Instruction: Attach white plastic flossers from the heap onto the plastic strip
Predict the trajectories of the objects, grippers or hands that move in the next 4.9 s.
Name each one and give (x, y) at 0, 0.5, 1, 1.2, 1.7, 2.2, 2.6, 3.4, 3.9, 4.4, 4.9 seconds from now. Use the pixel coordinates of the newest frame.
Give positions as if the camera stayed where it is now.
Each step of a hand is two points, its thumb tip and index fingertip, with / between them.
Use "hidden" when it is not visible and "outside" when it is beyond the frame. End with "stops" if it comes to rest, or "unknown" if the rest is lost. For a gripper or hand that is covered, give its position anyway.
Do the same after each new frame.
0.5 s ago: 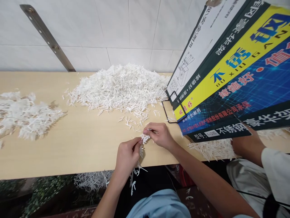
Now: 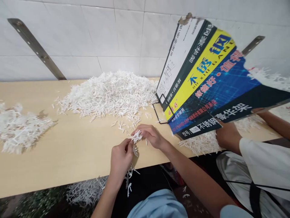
white plastic strip with flossers: (135, 151) (136, 151) (134, 151) (136, 151) (135, 150) (135, 149) (133, 149) (133, 151) (130, 150) (129, 154) (130, 156)
right hand: (137, 133)/(132, 137) (142, 123)/(146, 130) (138, 128)/(133, 126) (136, 131)/(136, 135) (138, 124)/(135, 116) (133, 135)/(137, 136) (136, 134)/(132, 129) (132, 138)/(133, 138) (132, 142)/(126, 135) (140, 123)/(137, 123) (137, 129)/(139, 135)

